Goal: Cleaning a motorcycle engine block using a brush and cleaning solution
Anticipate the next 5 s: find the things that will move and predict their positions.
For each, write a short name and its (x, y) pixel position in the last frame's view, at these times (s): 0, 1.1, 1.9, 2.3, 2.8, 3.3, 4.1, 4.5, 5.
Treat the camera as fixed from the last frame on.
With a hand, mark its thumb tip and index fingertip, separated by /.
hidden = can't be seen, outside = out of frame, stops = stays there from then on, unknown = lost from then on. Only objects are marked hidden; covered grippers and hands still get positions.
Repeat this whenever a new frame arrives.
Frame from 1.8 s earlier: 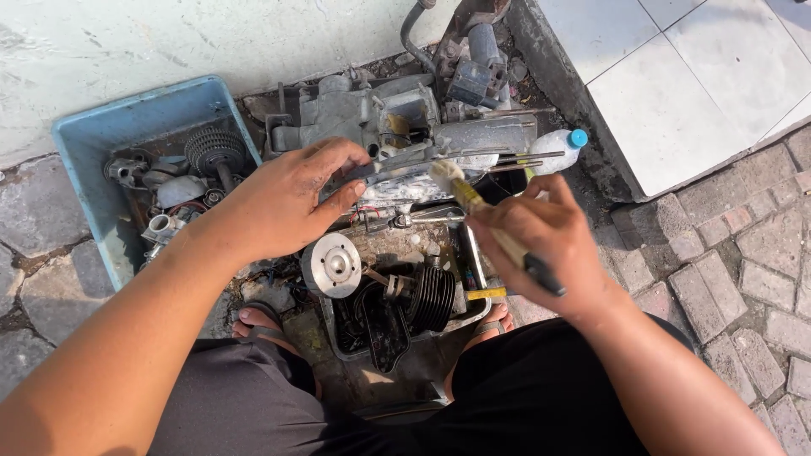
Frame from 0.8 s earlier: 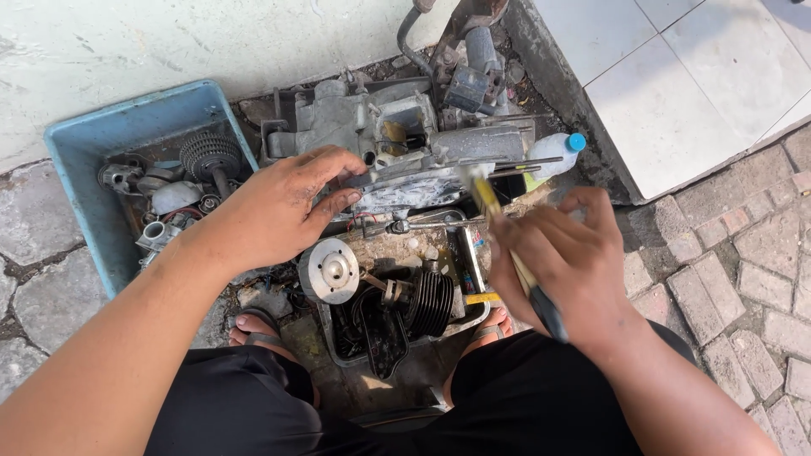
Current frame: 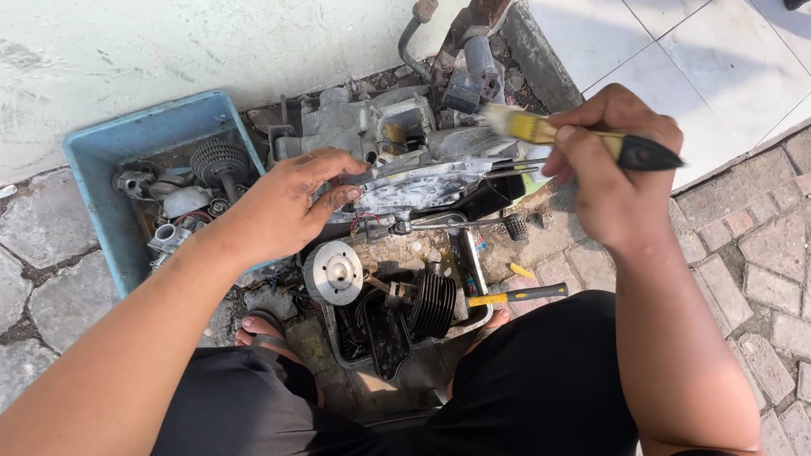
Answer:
paintbrush with yellow ferrule and black-tipped handle: (580, 137) (512, 212) (490, 224) (465, 243) (423, 251) (394, 248) (436, 232) (448, 235) (465, 225)
grey metal engine crankcase half with long studs: (433, 175) (430, 172) (428, 173) (427, 173) stops
left hand: (350, 195)/(365, 174) (346, 195)/(362, 169) (343, 196)/(362, 168) (344, 196)/(366, 169) (346, 196)/(363, 170) (342, 194)/(361, 170) (335, 189)/(346, 182) (336, 193)/(351, 184) (335, 189)/(351, 177)
right hand: (567, 125)/(551, 134) (500, 202)/(498, 186) (480, 216)/(481, 191) (453, 237)/(453, 230) (420, 246)/(425, 260) (381, 242)/(390, 243) (420, 227)/(423, 217) (434, 229)/(436, 222) (453, 224)/(456, 228)

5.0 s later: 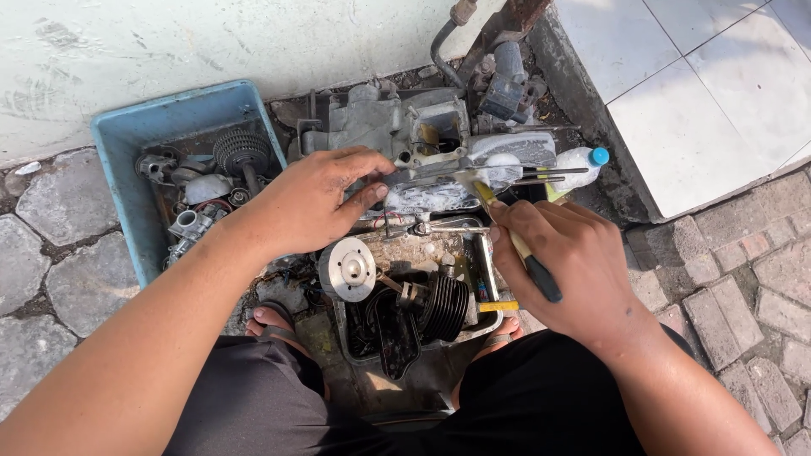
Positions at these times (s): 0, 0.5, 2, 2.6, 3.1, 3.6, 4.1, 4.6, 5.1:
paintbrush with yellow ferrule and black-tipped handle: (509, 233) (535, 223) (562, 153) (543, 168) (530, 179) (525, 179) (528, 178) hidden hidden
left hand: (376, 188)/(390, 177) (383, 183)/(394, 171) (410, 189)/(406, 179) (367, 211)/(363, 191) (365, 201)/(365, 183) (361, 205)/(362, 184) (366, 204)/(368, 190) (368, 206)/(371, 166) (373, 197)/(365, 176)
right hand: (498, 231)/(499, 235) (521, 216)/(525, 223) (527, 158)/(525, 146) (533, 170)/(537, 205) (494, 193)/(525, 208) (501, 199)/(530, 207) (504, 198)/(535, 205) (503, 198)/(521, 200) (507, 203)/(518, 196)

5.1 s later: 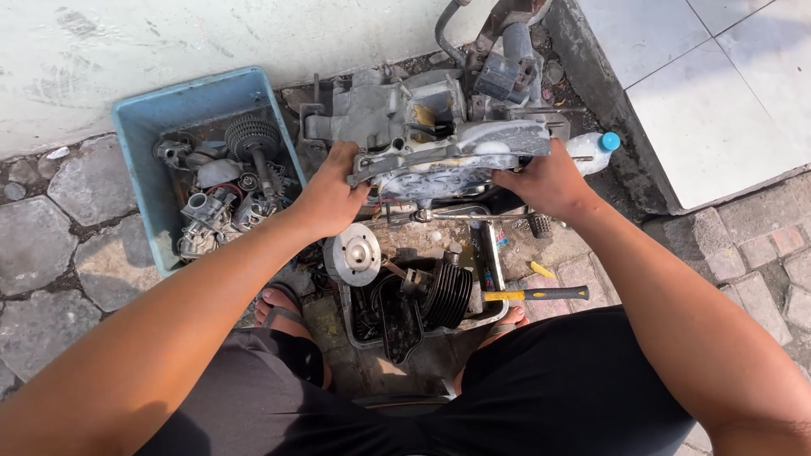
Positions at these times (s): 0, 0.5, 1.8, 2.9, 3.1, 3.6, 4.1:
paintbrush with yellow ferrule and black-tipped handle: hidden hidden hidden (536, 160) (546, 159) (526, 210) (505, 212)
left hand: (367, 178)/(360, 158) (370, 197)/(360, 163) (380, 172)/(394, 102) (389, 165)/(406, 68) (392, 167)/(416, 83) stops
right hand: (505, 187)/(517, 180) (506, 189)/(515, 178) (512, 176)/(530, 156) (503, 177)/(564, 166) (504, 173)/(555, 162) (521, 237)/(512, 202) (501, 228)/(497, 214)

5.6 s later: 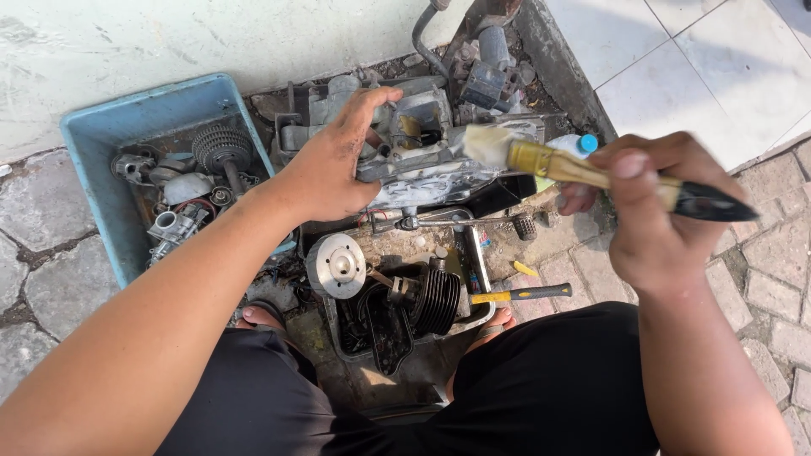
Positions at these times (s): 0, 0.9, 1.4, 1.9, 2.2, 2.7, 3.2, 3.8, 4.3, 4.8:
paintbrush with yellow ferrule and black-tipped handle: (606, 176) (474, 239) (432, 245) (419, 256) (413, 246) (462, 231) (476, 228) (397, 236) (431, 218) (382, 247)
right hand: (628, 158)/(611, 173) (461, 248)/(461, 232) (416, 241)/(411, 211) (410, 273)/(412, 267) (409, 264)/(395, 238) (457, 250)/(459, 237) (463, 239)/(467, 235) (397, 261)/(399, 253) (425, 252)/(421, 247) (379, 265)/(377, 252)

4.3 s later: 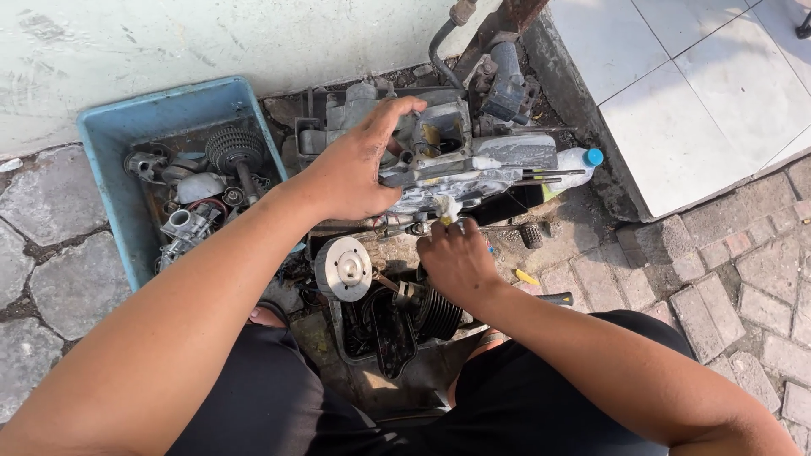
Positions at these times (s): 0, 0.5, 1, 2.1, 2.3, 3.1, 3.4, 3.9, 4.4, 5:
paintbrush with yellow ferrule and black-tipped handle: (445, 224) (398, 250) (408, 256) (418, 243) (449, 222) (456, 230) (460, 233) (465, 217) (427, 255) (458, 247)
right hand: (438, 257)/(434, 252) (396, 267)/(393, 255) (403, 269)/(404, 258) (410, 259)/(416, 253) (441, 255)/(439, 242) (449, 258)/(446, 247) (456, 254)/(456, 243) (458, 241)/(454, 227) (409, 275)/(420, 253) (446, 256)/(451, 242)

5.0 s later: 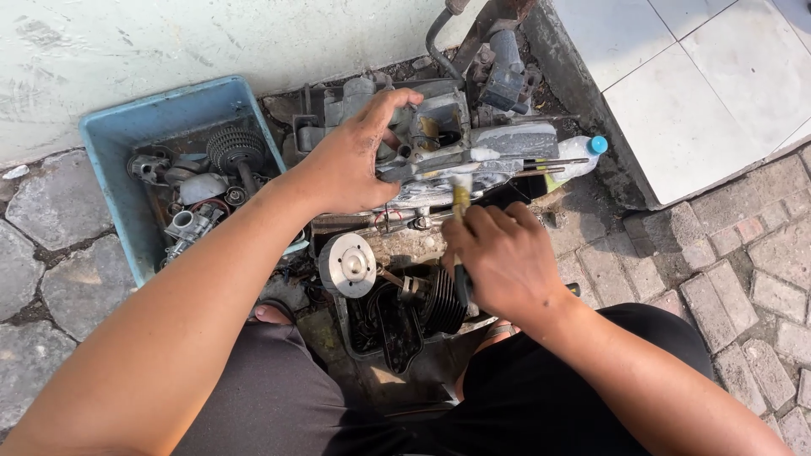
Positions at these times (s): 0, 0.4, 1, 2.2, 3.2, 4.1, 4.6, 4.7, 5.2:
paintbrush with yellow ferrule and black-tipped handle: (460, 238) (490, 224) (486, 224) (419, 246) (438, 231) (423, 235) (419, 236) (420, 238) (438, 235)
right hand: (448, 248)/(453, 234) (491, 261)/(485, 230) (487, 247)/(477, 232) (408, 268)/(416, 254) (436, 250)/(434, 242) (416, 242)/(412, 241) (415, 247)/(414, 238) (416, 253)/(420, 246) (433, 252)/(437, 242)

